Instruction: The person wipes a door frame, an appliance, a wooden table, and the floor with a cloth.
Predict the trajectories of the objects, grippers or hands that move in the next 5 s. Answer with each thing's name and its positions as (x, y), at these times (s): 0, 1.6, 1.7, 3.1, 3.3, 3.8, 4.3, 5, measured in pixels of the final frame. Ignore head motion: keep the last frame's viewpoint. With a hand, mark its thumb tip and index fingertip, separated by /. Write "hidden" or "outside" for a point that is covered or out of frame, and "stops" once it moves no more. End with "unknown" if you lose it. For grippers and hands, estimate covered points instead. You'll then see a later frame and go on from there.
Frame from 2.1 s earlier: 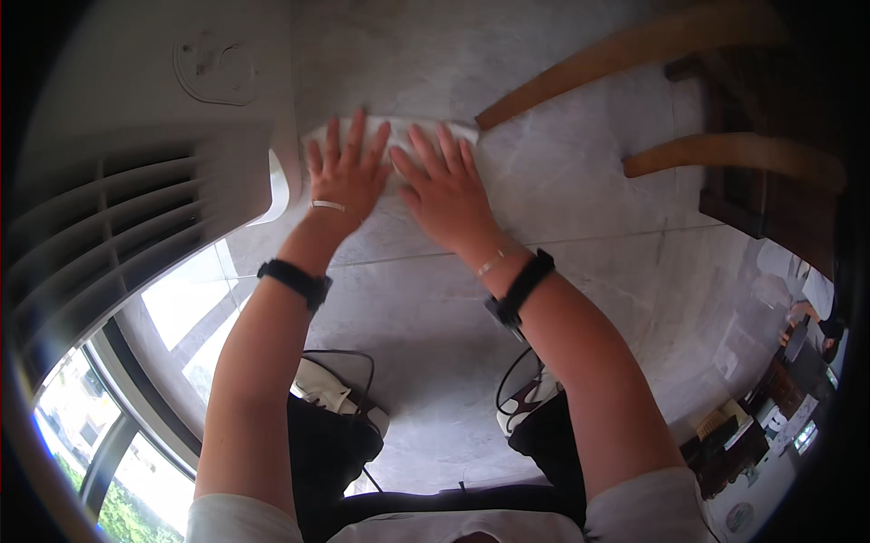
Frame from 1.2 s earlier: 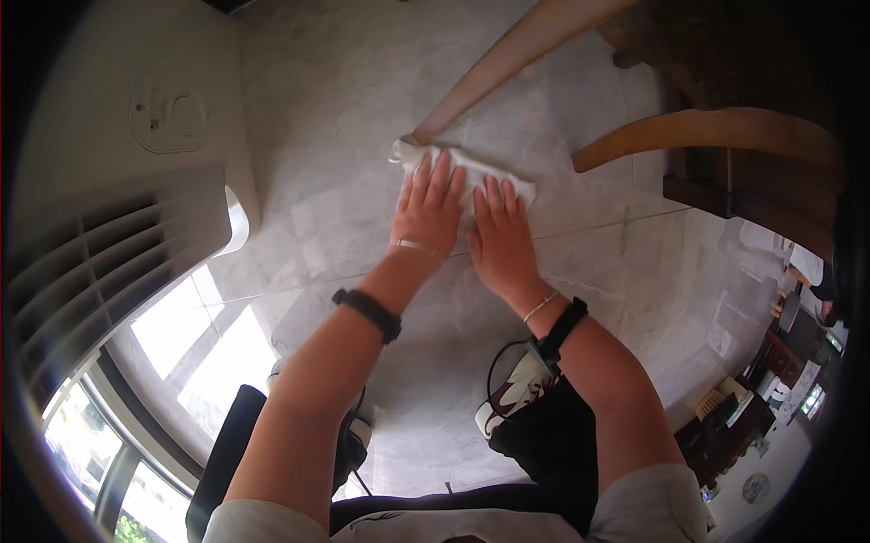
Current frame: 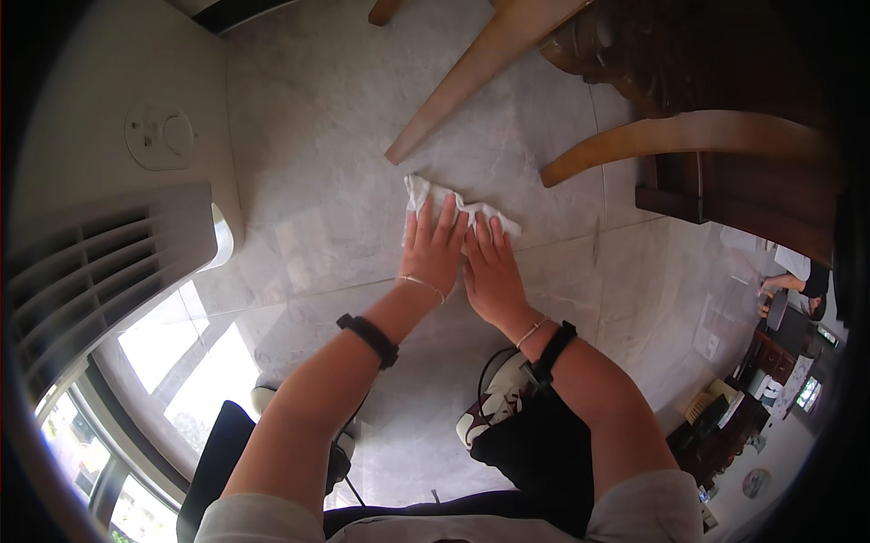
white cleaning cloth: (459, 209) (317, 149) (317, 165) (436, 166) (433, 100) (450, 210) (478, 236) (565, 186)
left hand: (452, 240)/(461, 204) (321, 170)/(323, 140) (326, 189)/(326, 157) (483, 202)/(462, 165) (476, 165)/(461, 131) (458, 270)/(455, 234) (461, 279)/(466, 240) (553, 231)/(554, 198)
right hand: (468, 254)/(467, 218) (322, 195)/(324, 153) (330, 214)/(330, 171) (452, 155)/(440, 136) (449, 115)/(441, 97) (451, 236)/(450, 209) (492, 264)/(499, 236) (572, 223)/(579, 194)

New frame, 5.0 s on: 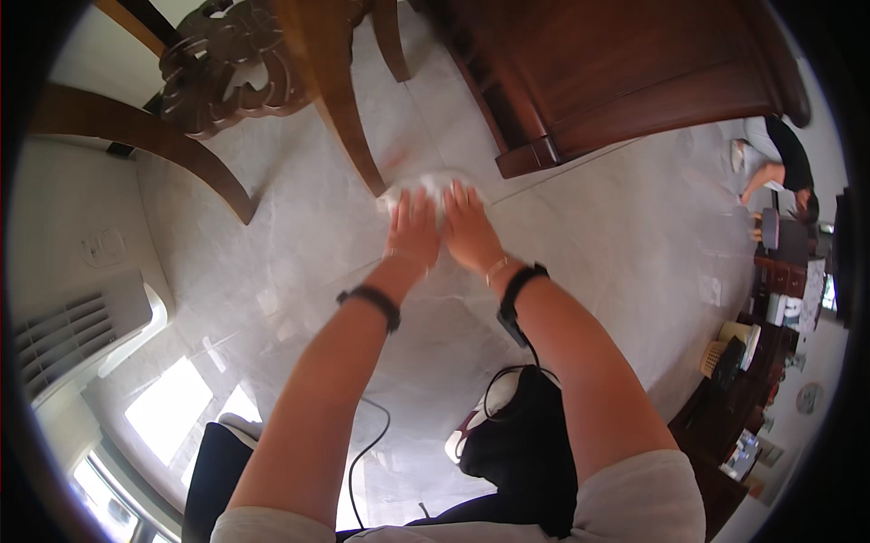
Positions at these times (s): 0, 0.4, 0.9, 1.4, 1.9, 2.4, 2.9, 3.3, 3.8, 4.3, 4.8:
white cleaning cloth: (432, 187) (434, 187) (400, 126) (357, 121) (381, 137) (427, 147) (479, 92) (480, 89) (492, 117) (484, 82) (478, 147)
left hand: (435, 235)/(428, 203) (441, 233)/(422, 196) (428, 172)/(403, 141) (392, 182)/(371, 158) (415, 188)/(400, 159) (429, 188)/(435, 165) (468, 124)/(486, 105) (455, 115)/(474, 94) (460, 124)/(480, 113) (471, 71)/(477, 58) (448, 149)/(460, 139)
right hand: (449, 221)/(447, 191) (443, 202)/(444, 172) (410, 132)/(406, 118) (364, 143)/(353, 129) (393, 151)/(382, 138) (440, 158)/(437, 141) (478, 112)/(494, 95) (476, 111)/(491, 96) (480, 158)/(502, 127) (468, 108)/(493, 97) (471, 173)/(480, 145)

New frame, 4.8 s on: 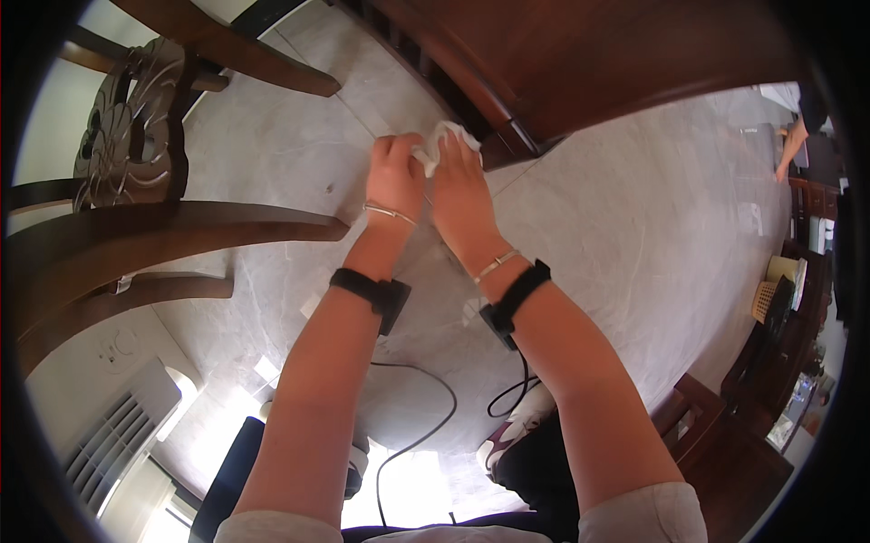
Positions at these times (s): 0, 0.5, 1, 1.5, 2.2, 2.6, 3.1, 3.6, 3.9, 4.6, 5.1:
white cleaning cloth: (443, 143) (499, 161) (514, 150) (453, 238) (446, 278) (460, 296) (504, 315) (496, 453) (506, 438) (506, 465) (525, 464)
left hand: (407, 156)/(417, 140) (473, 207)/(490, 182) (499, 214)/(509, 180) (423, 272)/(424, 233) (424, 318)/(452, 285) (416, 319)/(456, 304) (453, 326)/(495, 317) (463, 454)/(488, 458) (475, 444)/(487, 441) (484, 471)/(498, 475) (504, 468)/(516, 474)
right hand: (443, 176)/(445, 139) (490, 192)/(505, 163) (526, 187)/(526, 160) (485, 284)/(469, 256) (444, 324)/(459, 291) (430, 349)/(462, 321) (483, 351)/(507, 329) (468, 472)/(494, 467) (469, 467)/(491, 454) (469, 485)/(495, 480) (490, 477)/(512, 477)

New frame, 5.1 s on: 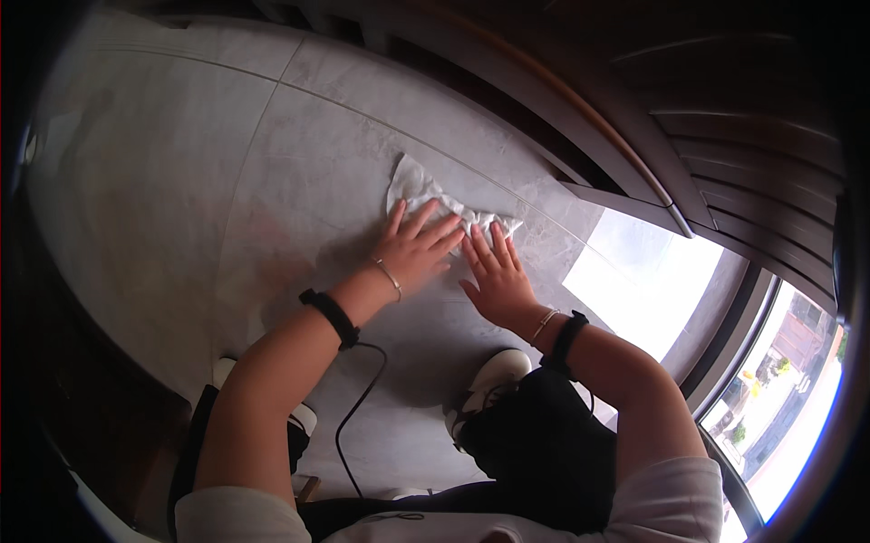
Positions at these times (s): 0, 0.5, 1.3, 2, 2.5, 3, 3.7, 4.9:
white cleaning cloth: (446, 205) (353, 80) (195, 119) (168, 134) (287, 249) (407, 262) (488, 294) (564, 206)
left hand: (445, 254)/(464, 221) (345, 131)/(358, 98) (183, 166)/(191, 129) (163, 178)/(172, 144) (283, 298)/(295, 260) (406, 312)/(422, 278) (470, 330)/(489, 301) (547, 239)/(551, 205)
right hand: (466, 273)/(469, 228) (351, 148)/(363, 102) (200, 164)/(196, 123) (180, 179)/(170, 143) (308, 301)/(298, 259) (442, 320)/(432, 282) (494, 341)/(509, 310) (569, 238)/(574, 209)

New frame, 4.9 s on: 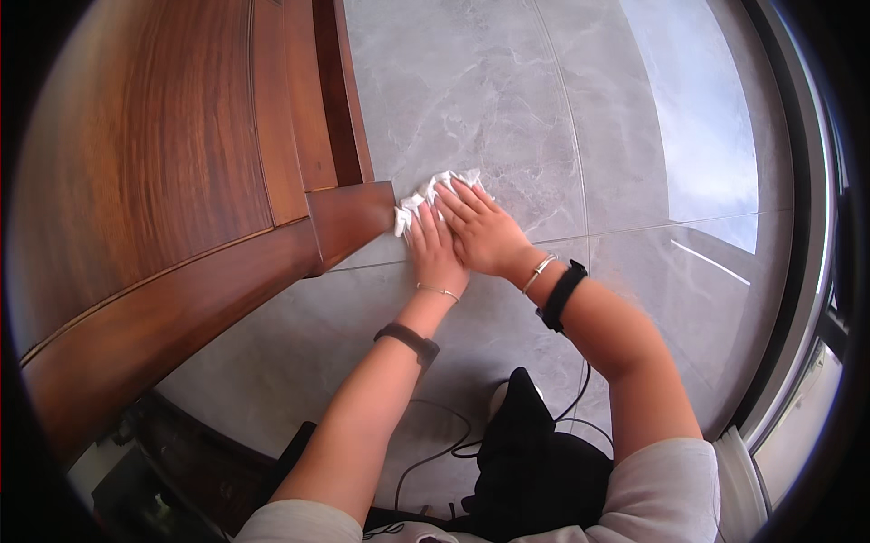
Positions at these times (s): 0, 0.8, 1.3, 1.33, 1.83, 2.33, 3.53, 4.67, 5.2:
white cleaning cloth: (432, 194) (438, 228) (577, 247) (593, 232) (626, 192) (657, 273) (659, 395) (667, 428) (662, 441)
left hand: (456, 229)/(428, 199) (452, 279)/(448, 234) (556, 286)/(578, 255) (571, 270)/(594, 241) (602, 251)/(623, 215) (639, 268)/(665, 263) (661, 378)/(674, 379) (680, 420)/(674, 421) (685, 425)/(674, 436)
right hand: (448, 224)/(435, 192) (469, 280)/(460, 242) (585, 293)/(600, 261) (600, 280)/(614, 249) (635, 216)/(650, 192) (629, 311)/(653, 296) (644, 402)/(655, 405) (665, 424)/(665, 425) (666, 434)/(665, 439)

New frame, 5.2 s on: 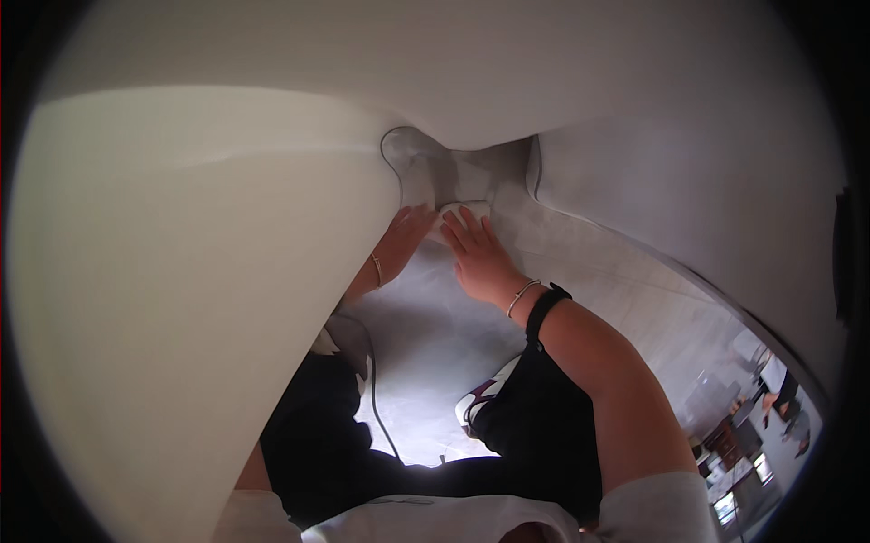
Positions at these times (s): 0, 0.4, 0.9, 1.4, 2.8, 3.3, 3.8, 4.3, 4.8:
white cleaning cloth: (451, 213) (463, 152) (470, 160) (421, 196) (466, 195) hidden hidden hidden hidden
left hand: (406, 248)/(424, 222) (432, 185)/(450, 150) (442, 201)/(457, 164) (382, 241)/(397, 203) (431, 223)/(453, 210) (348, 137)/(359, 111) (421, 122)/(435, 94) (367, 223)/(376, 191) (364, 222)/(365, 188)
right hand: (457, 263)/(447, 227) (462, 184)/(474, 148) (463, 206)/(470, 169) (421, 238)/(418, 202) (456, 234)/(477, 204) (414, 118)/(435, 83) (434, 73)/(443, 52) (332, 171)/(329, 160) (314, 144)/(309, 126)

